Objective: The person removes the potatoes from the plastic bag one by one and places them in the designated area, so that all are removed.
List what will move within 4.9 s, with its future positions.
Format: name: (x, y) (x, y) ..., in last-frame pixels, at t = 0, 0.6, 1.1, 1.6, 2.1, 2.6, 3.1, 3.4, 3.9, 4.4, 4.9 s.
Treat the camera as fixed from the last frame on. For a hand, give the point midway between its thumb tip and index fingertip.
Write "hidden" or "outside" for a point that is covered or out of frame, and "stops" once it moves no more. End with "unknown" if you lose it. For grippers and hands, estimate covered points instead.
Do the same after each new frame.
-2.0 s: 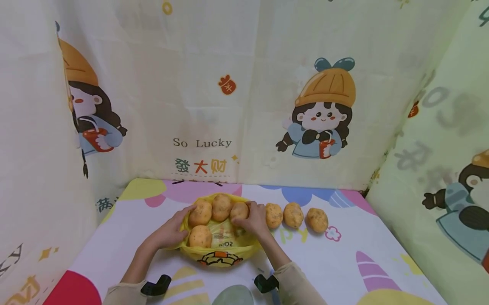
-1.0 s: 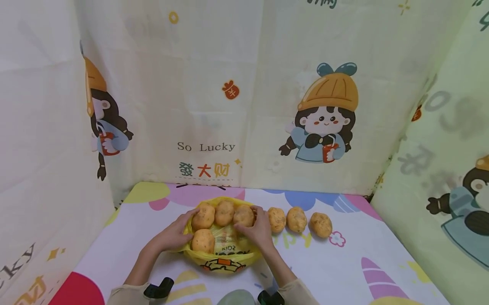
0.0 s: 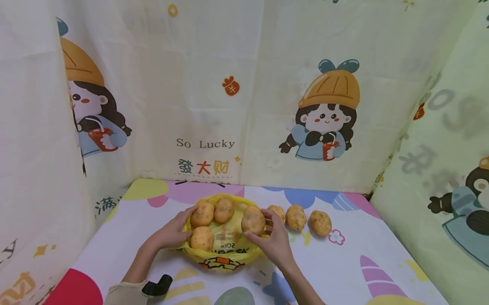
potato: (253, 221) (270, 229) (279, 238) (279, 244) (278, 248) stops
right hand: (253, 224) (272, 231) (280, 239) (281, 246) (281, 250) (281, 245) (275, 236) (267, 235) (246, 235) (226, 239) (211, 242)

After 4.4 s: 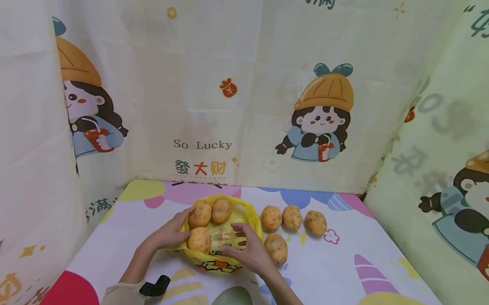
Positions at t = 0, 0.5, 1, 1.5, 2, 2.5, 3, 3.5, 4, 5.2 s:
potato: (199, 241) (199, 241) (199, 240) (199, 242) (200, 242) (206, 241) (213, 240) (221, 242) (232, 243) (262, 242)
right hand: (225, 239) (209, 242) (200, 242) (197, 243) (199, 243) (205, 241) (213, 239) (222, 242) (233, 244) (264, 243)

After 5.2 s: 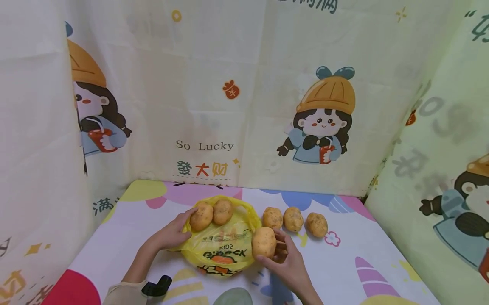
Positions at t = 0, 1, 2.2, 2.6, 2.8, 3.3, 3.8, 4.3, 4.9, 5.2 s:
potato: (264, 243) (288, 237) (300, 243) (299, 245) stops
right hand: (266, 244) (292, 238) (304, 244) (303, 247) (303, 247) (302, 244) (302, 234) (284, 227) (262, 224) (255, 223)

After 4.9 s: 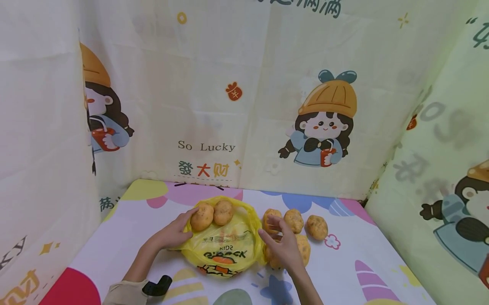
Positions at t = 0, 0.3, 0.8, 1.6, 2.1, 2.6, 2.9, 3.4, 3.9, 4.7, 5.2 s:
right hand: (263, 226) (256, 224) (245, 223) (234, 221) (229, 217) (225, 212) (223, 212) (223, 212) (223, 211) (227, 210) (231, 212)

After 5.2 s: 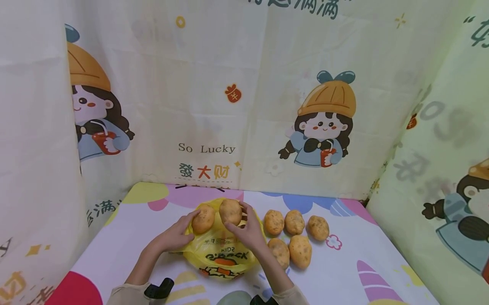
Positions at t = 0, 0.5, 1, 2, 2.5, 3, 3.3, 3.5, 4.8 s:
potato: (231, 213) (234, 218) (241, 222) (265, 223) (277, 225) (290, 228) (298, 230) (305, 232) (322, 247)
right hand: (231, 213) (236, 220) (242, 224) (268, 226) (282, 229) (294, 231) (302, 233) (309, 234) (329, 250)

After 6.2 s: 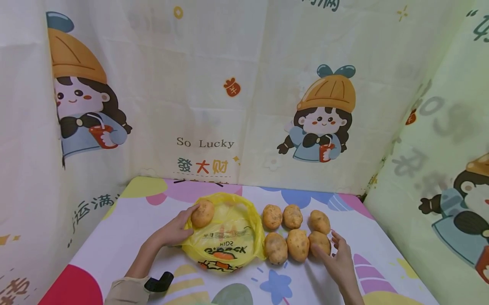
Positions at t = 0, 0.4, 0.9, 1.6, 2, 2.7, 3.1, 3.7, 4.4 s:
right hand: (325, 241) (317, 233) (297, 226) (273, 222) (260, 219) (238, 218) (232, 219) (222, 216) (212, 215)

